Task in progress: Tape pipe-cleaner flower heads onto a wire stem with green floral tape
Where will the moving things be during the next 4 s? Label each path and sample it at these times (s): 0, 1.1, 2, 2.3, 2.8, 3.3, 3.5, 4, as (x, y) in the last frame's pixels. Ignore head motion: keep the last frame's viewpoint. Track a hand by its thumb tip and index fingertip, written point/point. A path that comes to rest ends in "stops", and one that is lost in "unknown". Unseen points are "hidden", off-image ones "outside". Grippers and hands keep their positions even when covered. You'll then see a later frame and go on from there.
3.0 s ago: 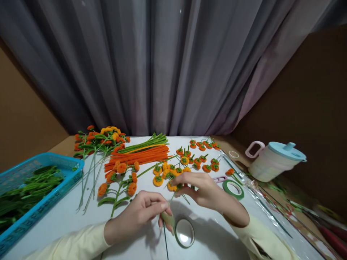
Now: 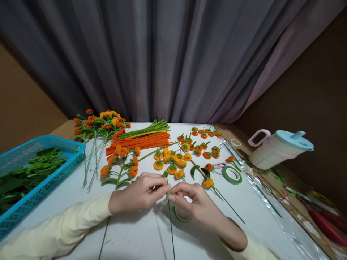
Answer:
wire stem with green bud and floral tape: (170, 215) (169, 222) (171, 227) (176, 220) (174, 223) (173, 223) (175, 225) (176, 229)
left hand: (170, 187)/(160, 198) (171, 193)/(160, 203) (172, 197)/(172, 196) (170, 174)/(169, 188) (180, 194)/(169, 199) (176, 196)/(168, 202) (173, 193)/(169, 204) (175, 204)/(182, 205)
right hand: (167, 196)/(171, 202) (171, 207)/(173, 214) (170, 212)/(165, 222) (175, 197)/(179, 217) (172, 203)/(168, 212) (170, 203)/(174, 208) (172, 206)/(171, 212) (174, 217)/(168, 221)

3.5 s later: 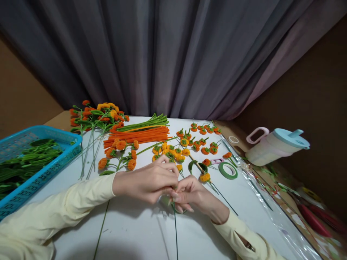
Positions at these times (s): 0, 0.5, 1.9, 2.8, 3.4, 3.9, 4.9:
left hand: (173, 186)/(169, 197) (175, 197)/(182, 198) (174, 184)/(167, 189) (172, 191)/(176, 192) (170, 185)/(172, 195) (171, 182)/(175, 188) (173, 185)/(171, 192)
right hand: (172, 198)/(170, 204) (175, 209)/(167, 213) (170, 192)/(176, 199) (168, 191)/(170, 204) (165, 193)/(166, 201) (169, 192)/(170, 200) (169, 194)/(172, 201)

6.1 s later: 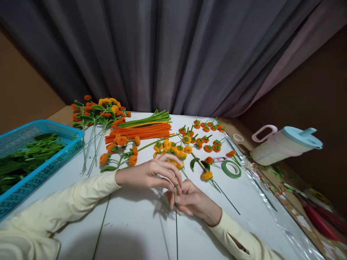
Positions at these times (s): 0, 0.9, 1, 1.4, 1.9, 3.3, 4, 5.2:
left hand: (175, 190)/(178, 195) (176, 178)/(170, 184) (174, 178)/(170, 183) (174, 179)/(170, 183) (172, 179)/(167, 185) (171, 184)/(170, 186) (172, 183)/(170, 194) (171, 182)/(170, 187)
right hand: (175, 199)/(170, 207) (168, 191)/(162, 194) (167, 190)/(163, 196) (165, 188)/(172, 208) (168, 186)/(168, 203) (170, 190)/(169, 204) (170, 194)/(166, 209) (168, 192)/(170, 206)

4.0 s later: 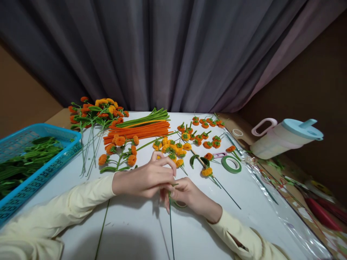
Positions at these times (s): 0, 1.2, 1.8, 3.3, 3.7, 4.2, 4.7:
wire stem with green bud and floral tape: (170, 215) (171, 213) (170, 214) (171, 212) (174, 208) (174, 206) (174, 204)
left hand: (171, 180)/(169, 191) (169, 180)/(169, 185) (171, 185)/(175, 189) (173, 181)/(171, 186) (168, 174)/(168, 181) (175, 172)/(175, 181) (175, 174)/(174, 184)
right hand: (168, 192)/(165, 207) (167, 190)/(170, 203) (167, 187)/(170, 204) (168, 195)/(172, 204) (171, 183)/(179, 201) (171, 175)/(174, 192) (195, 171)/(189, 175)

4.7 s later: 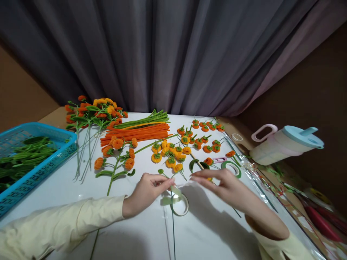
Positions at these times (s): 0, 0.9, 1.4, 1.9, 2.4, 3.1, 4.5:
yellow pipe-cleaner flower head: (208, 178) (202, 164) (184, 172) (182, 174) (183, 174) (172, 173) (174, 170)
right hand: (195, 178)/(189, 182) (205, 167)/(197, 159) (188, 178)/(185, 175) (185, 182)/(183, 173) (194, 180)/(182, 175) (178, 181)/(171, 174) (184, 178)/(185, 173)

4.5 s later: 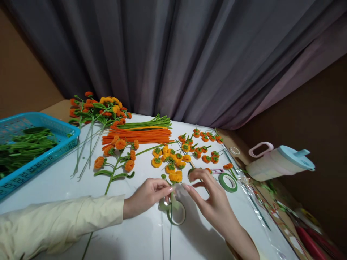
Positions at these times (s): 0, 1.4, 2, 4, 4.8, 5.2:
wire stem with green bud and floral tape: (171, 216) (173, 220) (172, 220) (172, 236) (173, 226) (178, 230)
yellow pipe-cleaner flower head: (176, 177) (174, 176) (175, 177) (182, 199) (173, 181) (178, 187)
left hand: (175, 187)/(171, 198) (177, 189)/(176, 196) (177, 189)/(174, 192) (185, 217)/(179, 220) (182, 196)/(182, 200) (187, 203)/(181, 219)
right hand: (185, 186)/(187, 181) (170, 194)/(173, 208) (170, 195)/(169, 210) unknown

